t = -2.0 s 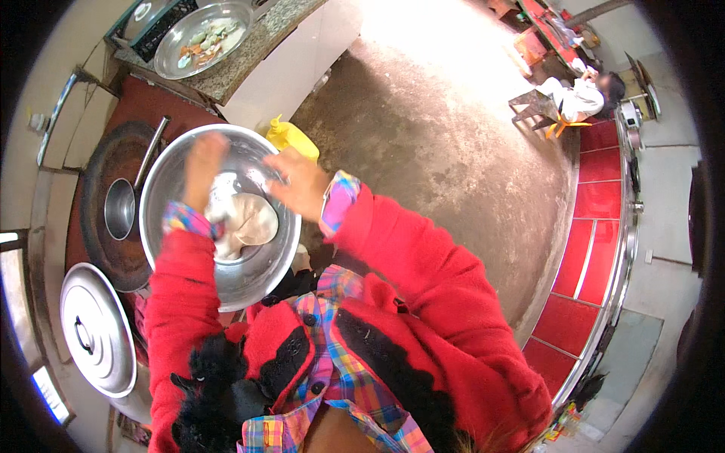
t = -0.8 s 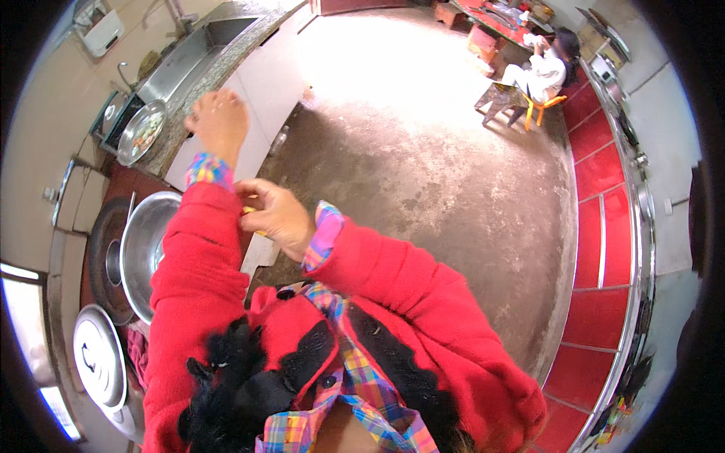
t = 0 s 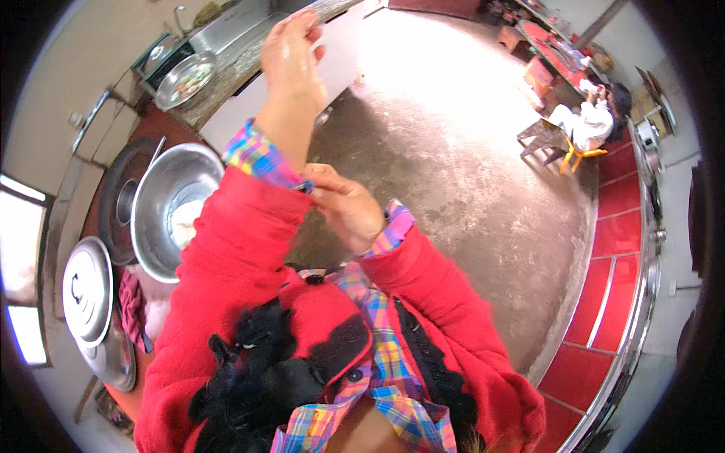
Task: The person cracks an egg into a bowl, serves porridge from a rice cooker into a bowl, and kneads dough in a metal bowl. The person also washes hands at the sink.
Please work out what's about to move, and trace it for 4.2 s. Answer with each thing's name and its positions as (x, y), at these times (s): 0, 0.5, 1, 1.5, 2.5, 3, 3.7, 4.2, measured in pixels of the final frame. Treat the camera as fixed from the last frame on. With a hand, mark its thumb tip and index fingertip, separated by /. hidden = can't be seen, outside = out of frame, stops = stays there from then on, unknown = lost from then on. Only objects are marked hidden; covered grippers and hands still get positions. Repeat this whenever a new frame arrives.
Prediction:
left hand: (308, 14)/(311, 12) (408, 60)/(414, 58) (444, 75)/(451, 80) (433, 74)/(438, 80) (475, 88)/(481, 95) (294, 46)/(294, 47) (302, 152)/(300, 152) (283, 138)/(279, 139)
right hand: (310, 193)/(294, 176) (289, 208)/(275, 190) (290, 179)/(275, 161) (311, 175)/(279, 163) (331, 201)/(318, 199) (297, 182)/(291, 174) (279, 236)/(280, 229) (280, 213)/(274, 198)

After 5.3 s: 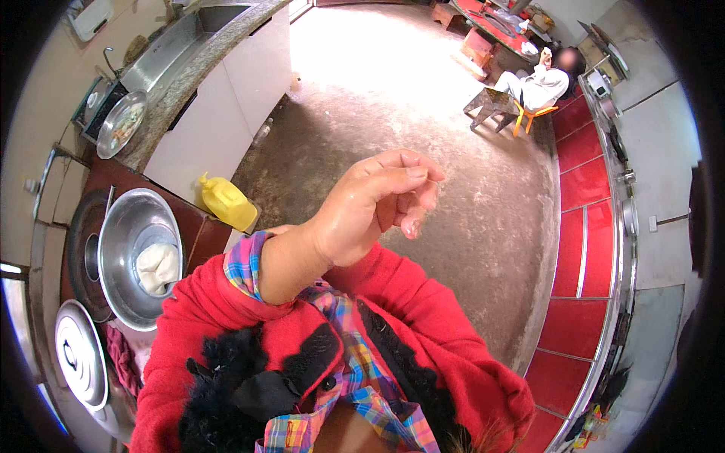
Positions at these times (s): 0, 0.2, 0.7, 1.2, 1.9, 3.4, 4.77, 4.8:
large steel mixing bowl: (141, 259) (141, 259) (141, 259) (141, 259) (141, 259) (153, 267) (155, 261) (155, 260)
lump of white dough: (157, 268) (157, 268) (157, 268) (157, 268) (157, 268) (166, 282) (171, 281) (172, 280)
left hand: (418, 168)/(435, 177) (421, 171)/(438, 180) (324, 104)/(345, 105) (266, 104)/(276, 105) (132, 278)/(131, 281) (169, 261)/(164, 261) (178, 265)/(178, 261) (180, 260)/(180, 258)
right hand: (261, 245)/(239, 246) (260, 255)/(240, 258) (260, 219)/(236, 215) (245, 241)/(226, 234) (199, 225)/(208, 218) (196, 229)/(195, 214) stops

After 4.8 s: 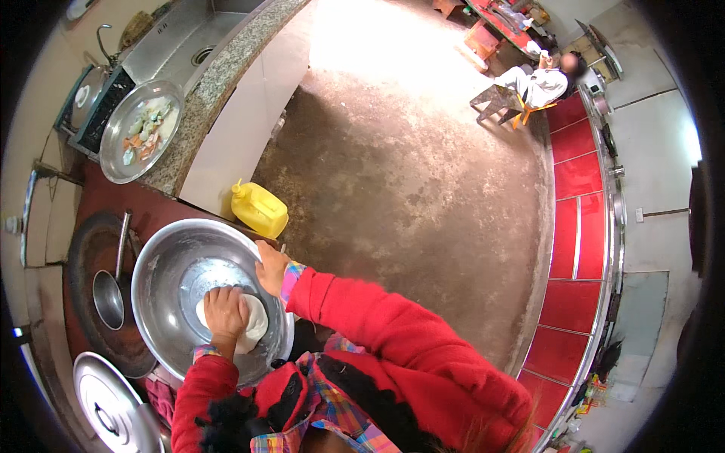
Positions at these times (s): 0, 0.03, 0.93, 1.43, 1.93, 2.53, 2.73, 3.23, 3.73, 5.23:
lump of white dough: (236, 320) (236, 319) (227, 330) (231, 315) (232, 313) (225, 330) (228, 322) (212, 319) (220, 313) (228, 320)
left hand: (242, 301)/(238, 295) (242, 294)/(238, 290) (242, 315)/(235, 310) (240, 281)/(236, 287) (262, 280)/(255, 283) (250, 325)/(244, 313) (254, 307)/(246, 300) (206, 298)/(189, 287) (223, 324)/(208, 329) (236, 301)/(225, 291)
right hand: (259, 262)/(256, 246) (260, 262)/(257, 245) (265, 254)/(259, 237) (261, 246)/(258, 226) (265, 258)/(260, 238) (258, 251)/(254, 237) (260, 255)/(255, 238) (273, 280)/(273, 262) (255, 256)/(253, 239) (248, 252)/(248, 241)

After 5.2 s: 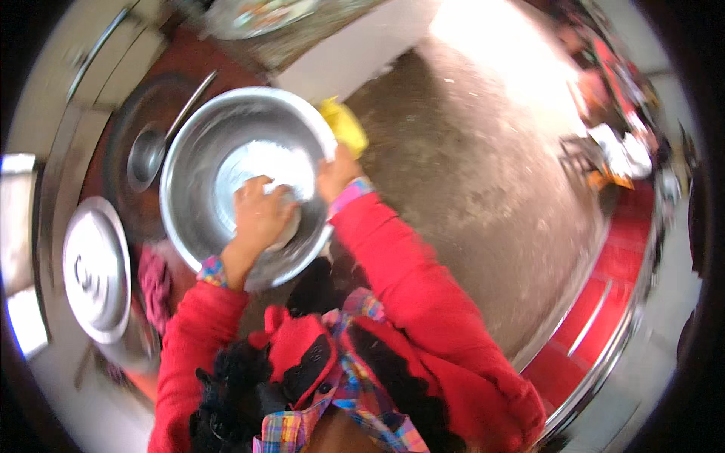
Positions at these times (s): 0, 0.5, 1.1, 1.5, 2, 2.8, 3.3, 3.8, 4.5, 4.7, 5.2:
large steel mixing bowl: (249, 187) (257, 189) (252, 188) (254, 194) (251, 187) (251, 191) (252, 192) (250, 198) stops
lump of white dough: (273, 217) (274, 203) (261, 212) (273, 203) (269, 220) (269, 199) (267, 193) (264, 216) (268, 201) (271, 208) (256, 234)
left hand: (289, 204)/(283, 189) (294, 180)/(289, 173) (297, 188)/(285, 184) (302, 175)/(294, 174) (281, 187)/(270, 190) (261, 150)/(269, 155) (303, 162)/(294, 165) (285, 187)/(275, 183) (287, 167)/(280, 173) (279, 185)/(273, 181) (256, 244)/(246, 234)
right hand: (325, 163)/(329, 152) (337, 172)/(347, 147) (330, 159)/(337, 135) (334, 172)/(344, 146) (328, 156)/(334, 132) (326, 161)/(335, 136) (328, 173)/(337, 146) (321, 162)/(329, 139) (327, 173)/(336, 150) (324, 165)/(333, 142) (327, 164)/(331, 142)

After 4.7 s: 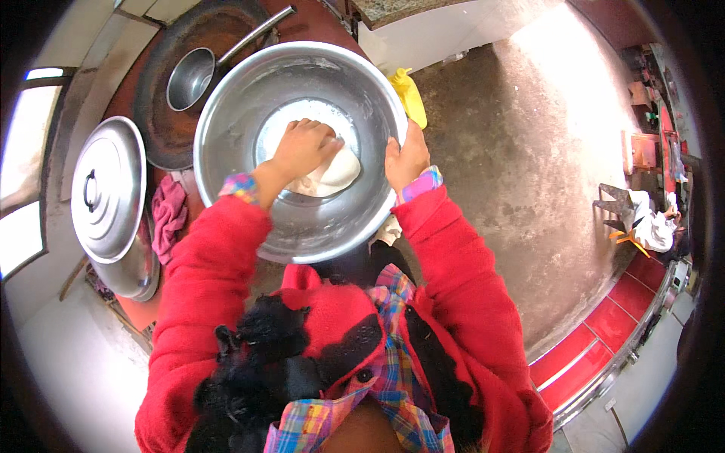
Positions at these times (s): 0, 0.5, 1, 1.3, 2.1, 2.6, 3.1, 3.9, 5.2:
large steel mixing bowl: (301, 152) (301, 155) (301, 152) (296, 160) (290, 163) (295, 162) stops
lump of white dough: (321, 168) (296, 190) (300, 126) (302, 141) (297, 169) (300, 152) (294, 192) (312, 166) (310, 165)
left hand: (336, 146)/(330, 139) (293, 200)/(286, 187) (286, 146)/(288, 97) (292, 160)/(284, 133) (322, 140)/(319, 119) (321, 110)/(311, 98) (303, 191)/(294, 179) (343, 134)/(324, 138) (343, 147)/(335, 142)

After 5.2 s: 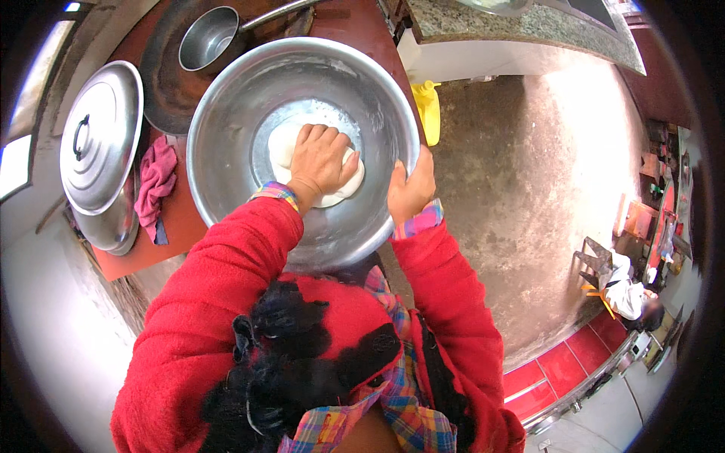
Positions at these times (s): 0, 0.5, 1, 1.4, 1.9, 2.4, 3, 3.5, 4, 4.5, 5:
lump of white dough: (315, 164) (324, 165) (301, 175) (310, 162) (301, 162) (306, 156) (297, 168) (303, 170) (314, 162) (278, 194) (283, 171)
left hand: (354, 154)/(346, 146) (362, 134)/(340, 136) (323, 156)/(316, 155) (333, 125)/(321, 127) (343, 163)/(339, 156) (346, 138)/(332, 136) (336, 166)/(328, 163) (346, 179)/(339, 162) (372, 163)/(359, 153) (282, 226)/(288, 210) (321, 197)/(344, 157)
right hand: (397, 163)/(418, 144) (399, 158)/(421, 139) (397, 171)/(418, 152) (393, 160)/(408, 143) (371, 164)/(385, 146) (392, 146)/(393, 137) (400, 168)/(420, 147) (400, 157)/(421, 136) (396, 164)/(416, 141) (398, 153)/(417, 131) (395, 153)/(414, 133)

